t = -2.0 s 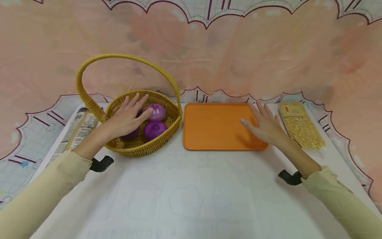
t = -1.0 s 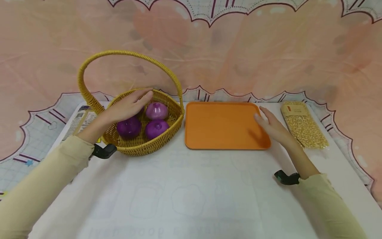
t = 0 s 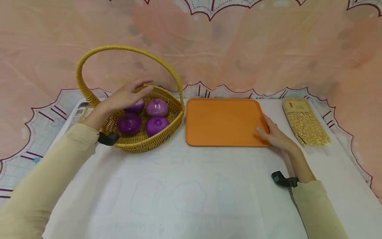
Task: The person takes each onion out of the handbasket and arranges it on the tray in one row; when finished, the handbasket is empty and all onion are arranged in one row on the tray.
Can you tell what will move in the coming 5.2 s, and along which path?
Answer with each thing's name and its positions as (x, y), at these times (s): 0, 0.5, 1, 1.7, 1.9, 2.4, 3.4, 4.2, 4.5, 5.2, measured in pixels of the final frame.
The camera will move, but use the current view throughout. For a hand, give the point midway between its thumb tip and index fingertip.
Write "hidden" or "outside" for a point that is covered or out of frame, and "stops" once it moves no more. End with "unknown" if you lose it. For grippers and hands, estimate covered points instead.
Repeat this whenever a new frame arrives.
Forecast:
left hand: (150, 84) (155, 86) (157, 91) (161, 95) (161, 97) (161, 98) (160, 100) (162, 105) stops

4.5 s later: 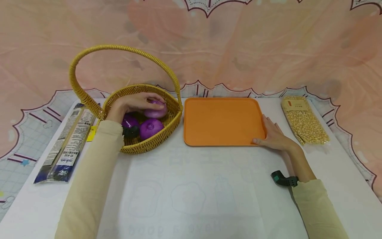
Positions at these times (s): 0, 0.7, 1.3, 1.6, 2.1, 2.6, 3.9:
light purple onion: (155, 109) (154, 107) (152, 107) (149, 107) (147, 106) (148, 106) (159, 112)

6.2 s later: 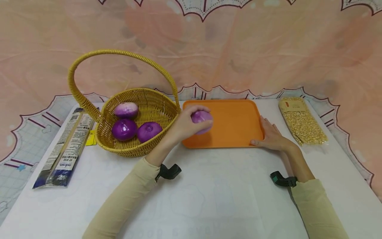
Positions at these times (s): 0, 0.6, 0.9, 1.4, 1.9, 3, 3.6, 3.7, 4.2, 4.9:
light purple onion: (201, 121) (214, 119) (219, 119) (229, 119) (236, 117) (248, 108) (254, 101) stops
left hand: (207, 117) (219, 115) (224, 115) (233, 115) (238, 113) (246, 104) (253, 99) stops

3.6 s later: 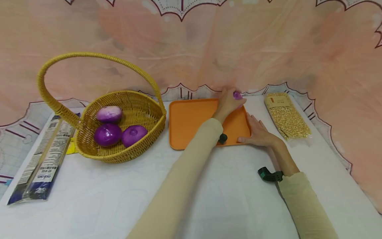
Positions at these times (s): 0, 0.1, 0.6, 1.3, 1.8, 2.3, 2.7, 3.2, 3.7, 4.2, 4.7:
left hand: (239, 97) (239, 96) (240, 98) (238, 97) (237, 91) (240, 91) (238, 108) (222, 132) (195, 142) (173, 152) (156, 153)

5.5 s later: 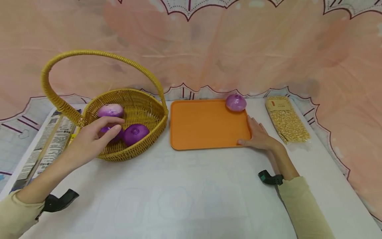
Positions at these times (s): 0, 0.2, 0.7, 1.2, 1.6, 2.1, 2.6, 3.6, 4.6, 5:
left hand: (119, 126) (112, 121) (113, 118) (115, 116) (117, 115) (120, 116) (122, 115) (128, 117) (125, 121) (123, 124)

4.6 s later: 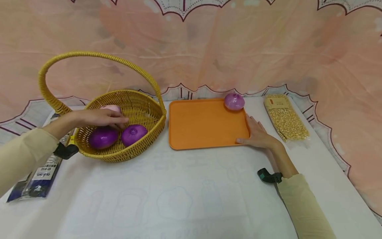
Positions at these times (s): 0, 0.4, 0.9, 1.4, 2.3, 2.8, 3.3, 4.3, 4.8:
dark purple onion: (103, 137) (103, 137) (103, 137) (103, 137) (109, 140) (106, 138) (104, 139) (109, 133) (113, 136)
left hand: (123, 122) (122, 125) (121, 130) (117, 136) (116, 142) (114, 140) (113, 140) (117, 137) (122, 133)

